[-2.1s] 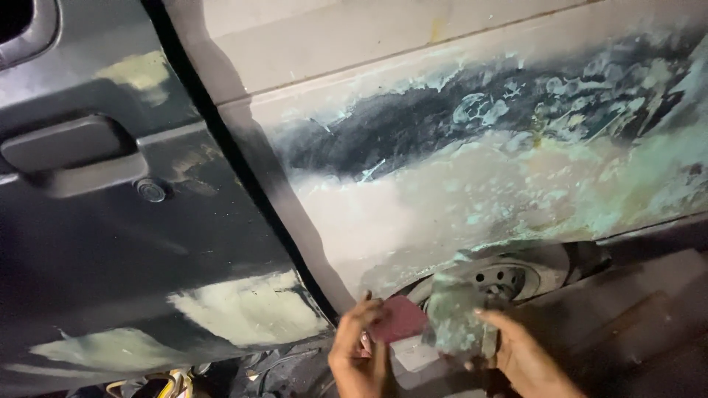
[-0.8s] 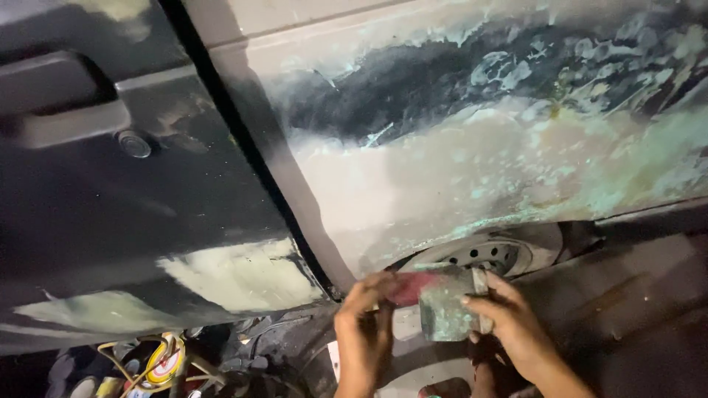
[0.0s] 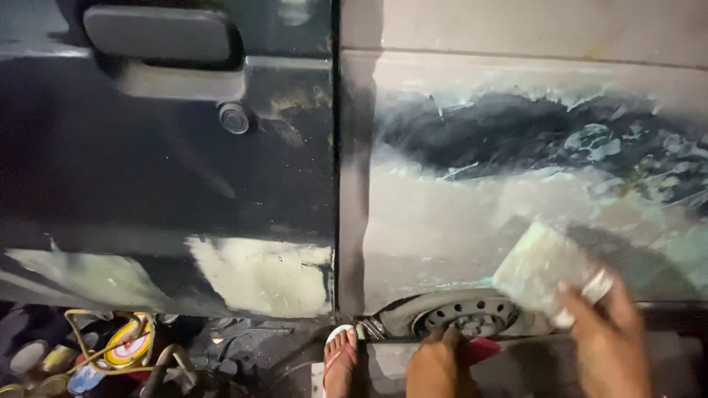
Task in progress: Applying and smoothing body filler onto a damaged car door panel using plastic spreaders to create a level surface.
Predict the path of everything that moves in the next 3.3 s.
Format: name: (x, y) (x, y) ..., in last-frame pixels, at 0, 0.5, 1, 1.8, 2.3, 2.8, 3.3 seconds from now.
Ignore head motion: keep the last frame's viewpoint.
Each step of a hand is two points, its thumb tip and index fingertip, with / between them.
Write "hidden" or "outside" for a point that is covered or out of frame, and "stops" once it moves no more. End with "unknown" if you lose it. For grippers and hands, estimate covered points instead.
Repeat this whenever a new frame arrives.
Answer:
red plastic spreader: (478, 350) (479, 345) (467, 341) (463, 345) (468, 343) (450, 334) (422, 324)
filler-stained metal scraper: (549, 272) (495, 121) (448, 245) (479, 188) (521, 191) (467, 276) (530, 368)
left hand: (461, 377)/(460, 345) (478, 373)/(461, 343) (446, 356)/(445, 342) (468, 369)/(450, 345) (462, 354)/(455, 345) (458, 338)/(436, 340) (417, 330)/(410, 332)
right hand: (562, 287)/(576, 260) (505, 151)/(467, 118) (468, 267)/(426, 245) (494, 217)/(446, 198) (535, 214)/(483, 179) (486, 299)/(445, 267) (553, 357)/(547, 357)

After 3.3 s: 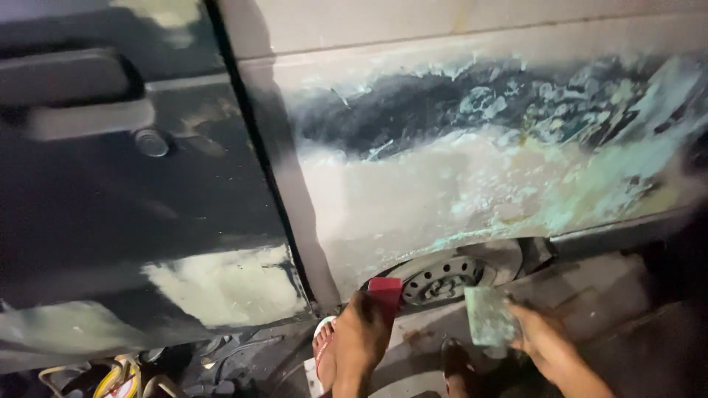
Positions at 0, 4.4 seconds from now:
red plastic spreader: (384, 298) (370, 289)
filler-stained metal scraper: (491, 316) (401, 317)
right hand: (507, 302)/(504, 304) (415, 318)/(420, 305)

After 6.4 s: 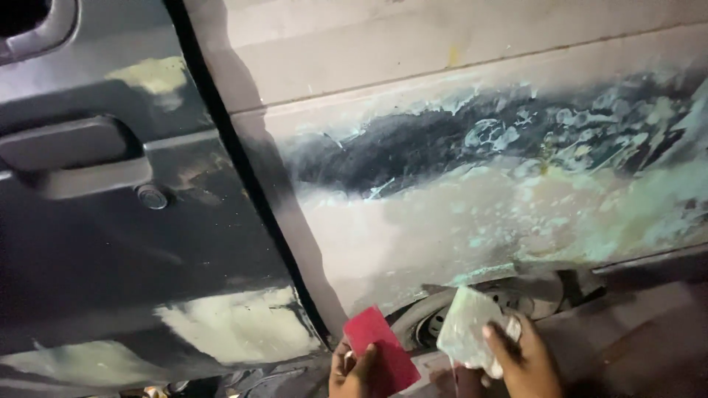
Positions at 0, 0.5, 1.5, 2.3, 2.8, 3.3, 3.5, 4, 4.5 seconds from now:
red plastic spreader: (381, 352) (398, 339) (384, 333) (377, 349) (397, 354) (382, 343) (394, 352) (444, 358) (435, 368)
filler-stained metal scraper: (476, 331) (403, 177) (406, 164) (468, 359) (458, 340) (450, 338) (453, 323) (456, 314) (450, 315)
left hand: (374, 348)/(358, 336) (416, 378)/(394, 339) (378, 330)/(376, 338) (371, 348)/(364, 340) (390, 355)/(384, 352) (383, 354)/(392, 347) (407, 362)/(408, 351) (438, 377)/(450, 345) (432, 397)/(446, 356)
right hand: (484, 330)/(490, 314) (442, 213)/(384, 182) (436, 206)/(384, 169) (485, 341)/(478, 334) (479, 351)/(476, 338) (475, 346)/(471, 326) (477, 355)/(484, 324) (476, 353)/(481, 333) (475, 343)/(464, 322)

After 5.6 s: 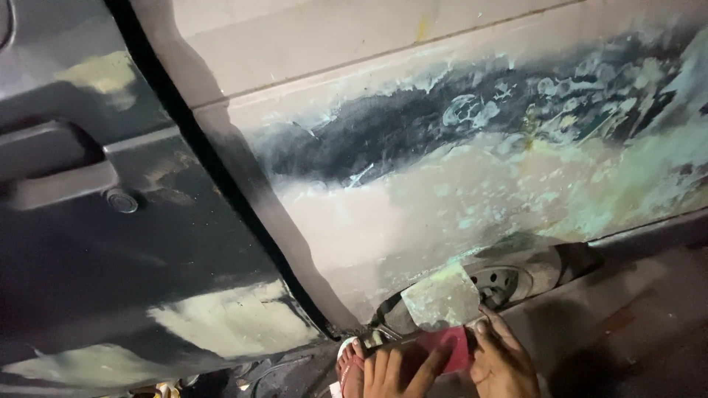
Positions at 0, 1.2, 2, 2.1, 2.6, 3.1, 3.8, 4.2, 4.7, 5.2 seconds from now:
red plastic spreader: (436, 353) (440, 352) (442, 351) (440, 351) (438, 348) (439, 345) (436, 344) (431, 344) (423, 335) (351, 336)
filler-stained metal scraper: (442, 301) (444, 302) (442, 303) (440, 303) (435, 304) (433, 305) (429, 309) (424, 312) (412, 315) (442, 316)
left hand: (448, 376)/(449, 334) (441, 360)/(446, 336) (431, 364)/(446, 335) (433, 362)/(445, 334) (432, 360)/(443, 332) (431, 352)/(442, 331) (433, 354)/(438, 329) (426, 353)/(433, 328) (418, 349)/(417, 323) (347, 335)/(351, 325)
right hand: (482, 325)/(474, 304) (484, 325)/(480, 308) (481, 326)/(478, 310) (480, 326)/(477, 312) (473, 331)/(471, 316) (470, 327)/(456, 335) (464, 334)/(456, 320) (466, 347)/(463, 321) (455, 348)/(454, 323) (478, 332)/(476, 315)

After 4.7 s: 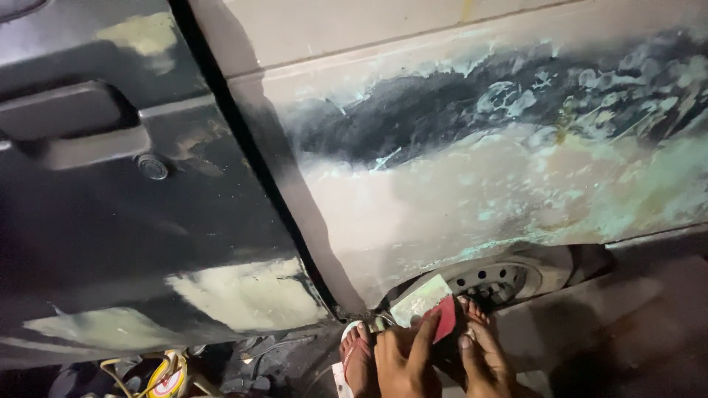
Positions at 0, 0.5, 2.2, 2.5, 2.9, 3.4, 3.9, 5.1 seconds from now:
red plastic spreader: (437, 323) (363, 319) (445, 342) (444, 341) (443, 345) (439, 343) (437, 342) (424, 315)
filler-stained metal scraper: (424, 304) (452, 307) hidden hidden hidden (450, 305) (449, 308) (455, 345)
left hand: (430, 336)/(432, 311) (359, 317)/(363, 309) (450, 352)/(455, 329) (445, 351)/(456, 328) (456, 349)/(456, 328) (442, 348)/(451, 327) (442, 346)/(450, 327) (434, 338)/(429, 306)
right hand: (465, 339)/(465, 314) (488, 326)/(486, 309) unknown

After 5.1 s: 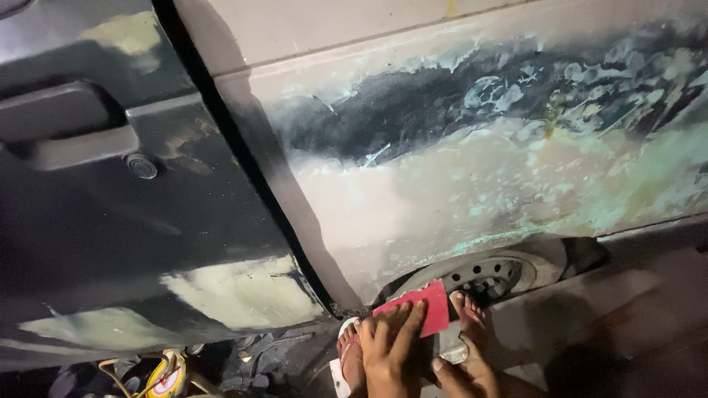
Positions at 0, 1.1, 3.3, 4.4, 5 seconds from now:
red plastic spreader: (414, 312) (404, 341) hidden (367, 325) (385, 327)
filler-stained metal scraper: (447, 341) (459, 335) (443, 358) (659, 347) (527, 316)
left hand: (424, 334)/(419, 303) (399, 340)/(354, 320) (421, 371)/(422, 377) (347, 322)/(347, 315) (374, 333)/(364, 326)
right hand: (441, 365)/(457, 311) (474, 323)/(476, 316) (448, 338)/(451, 325) (568, 286)/(556, 276) (543, 321)/(541, 299)

